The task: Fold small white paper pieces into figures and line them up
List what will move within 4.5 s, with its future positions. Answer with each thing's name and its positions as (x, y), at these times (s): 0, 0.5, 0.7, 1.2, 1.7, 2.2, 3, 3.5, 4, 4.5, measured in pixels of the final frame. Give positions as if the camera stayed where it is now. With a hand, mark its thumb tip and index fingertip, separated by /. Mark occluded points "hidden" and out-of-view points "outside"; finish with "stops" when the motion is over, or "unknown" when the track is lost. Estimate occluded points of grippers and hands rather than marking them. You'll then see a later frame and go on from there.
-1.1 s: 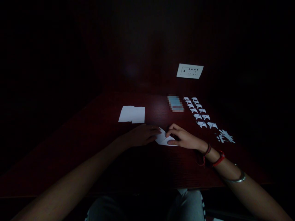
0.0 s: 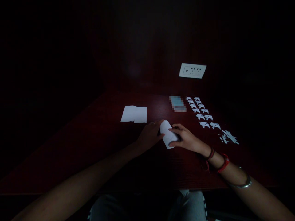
left hand: (164, 134)/(164, 121) (164, 134)/(165, 119) (164, 134)/(166, 119) (164, 134)/(166, 128) (164, 134)/(166, 129) (164, 134)/(166, 130) (164, 134)/(167, 132) (164, 135)/(165, 129) (168, 134)/(165, 127) (164, 130)/(167, 121)
right hand: (170, 146)/(168, 130) (173, 130)/(173, 119) (174, 131)/(173, 117) (172, 130)/(170, 124) (171, 129)/(168, 127) (170, 130)/(166, 128) (171, 130)/(169, 132) (172, 128)/(167, 121) (172, 128)/(167, 127) (171, 130)/(169, 129)

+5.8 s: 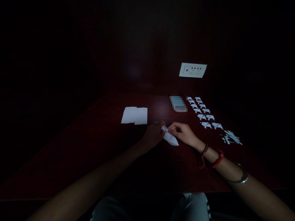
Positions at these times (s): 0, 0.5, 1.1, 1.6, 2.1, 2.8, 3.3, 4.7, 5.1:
creased white origami paper: (170, 137) (170, 137) (170, 137) (169, 138) (169, 135) (169, 134) (170, 133) (172, 122) (171, 123)
right hand: (171, 131)/(168, 131) (171, 131)/(168, 132) (171, 132)/(167, 132) (170, 133)/(168, 133) (170, 132)/(168, 129) (171, 129)/(168, 127) (172, 129)/(168, 124) (173, 129)/(169, 127) (174, 129)/(170, 129)

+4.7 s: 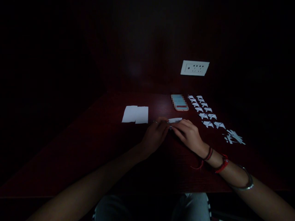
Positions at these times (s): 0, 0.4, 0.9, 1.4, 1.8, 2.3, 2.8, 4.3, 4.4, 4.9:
creased white origami paper: (173, 122) (173, 123) (172, 124) (178, 119) (177, 119) (171, 118) (172, 121) (171, 133) (171, 134) (173, 134)
right hand: (174, 129)/(170, 127) (176, 129)/(172, 129) (176, 129)/(175, 127) (177, 127)/(175, 124) (176, 128)/(176, 123) (177, 127)/(173, 126) stops

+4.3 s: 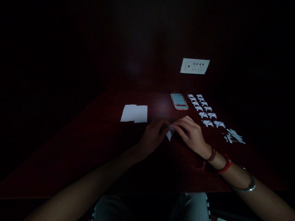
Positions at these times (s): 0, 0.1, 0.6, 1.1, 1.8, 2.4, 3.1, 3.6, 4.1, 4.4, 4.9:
creased white origami paper: (170, 133) (170, 133) (172, 133) (173, 135) (172, 139) (173, 138) (174, 140) (171, 137) (169, 129) stops
left hand: (170, 128)/(170, 126) (171, 128)/(170, 126) (172, 130)/(171, 126) (169, 129)/(170, 127) (169, 132)/(169, 125) (169, 131)/(169, 123) (169, 133)/(169, 124) (165, 133)/(168, 123) (163, 134)/(164, 134) (164, 135)/(164, 132) (166, 136)/(166, 128)
right hand: (176, 128)/(172, 127) (176, 128)/(172, 128) (177, 125)/(174, 127) (176, 126)/(173, 128) (173, 129)/(172, 130) (173, 131)/(169, 128) (176, 127)/(174, 130) (175, 130)/(174, 127) (178, 125)/(177, 125) (175, 132)/(173, 126) (175, 129)/(173, 118)

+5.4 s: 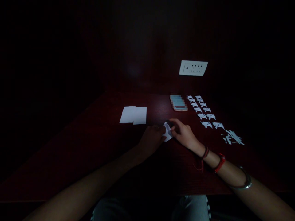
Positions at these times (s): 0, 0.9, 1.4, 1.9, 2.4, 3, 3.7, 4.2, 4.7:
left hand: (165, 137)/(165, 133) (165, 137)/(166, 122) (165, 138)/(166, 125) (165, 138)/(166, 126) (165, 138)/(165, 129) (165, 138)/(163, 131) (162, 130)/(165, 122) (162, 133)/(163, 132) (159, 141)/(163, 140)
right hand: (174, 132)/(169, 121) (171, 132)/(166, 122) (170, 126)/(169, 123) (173, 125)/(170, 127) (169, 128)/(167, 129) (176, 122)/(177, 123) (173, 131)/(172, 129) (171, 133)/(168, 134) (171, 136)/(168, 140)

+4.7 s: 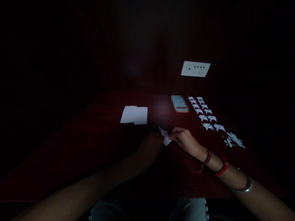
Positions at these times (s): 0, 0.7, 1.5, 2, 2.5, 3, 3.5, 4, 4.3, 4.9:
left hand: (161, 142)/(164, 141) (162, 139)/(164, 131) (161, 140)/(165, 137) (165, 134)/(165, 134) (165, 133)/(166, 135) (168, 134)/(168, 134) (166, 134)/(169, 130) (166, 134)/(165, 131) (164, 135)/(164, 132) (162, 139)/(167, 140)
right hand: (172, 138)/(169, 141) (173, 137)/(166, 131) (168, 136)/(165, 135) (169, 135)/(165, 130) (171, 133)/(167, 132) (174, 130)/(174, 134) (173, 132)/(171, 133) (172, 134)/(175, 139) (171, 135)/(169, 131) (171, 140)/(166, 141)

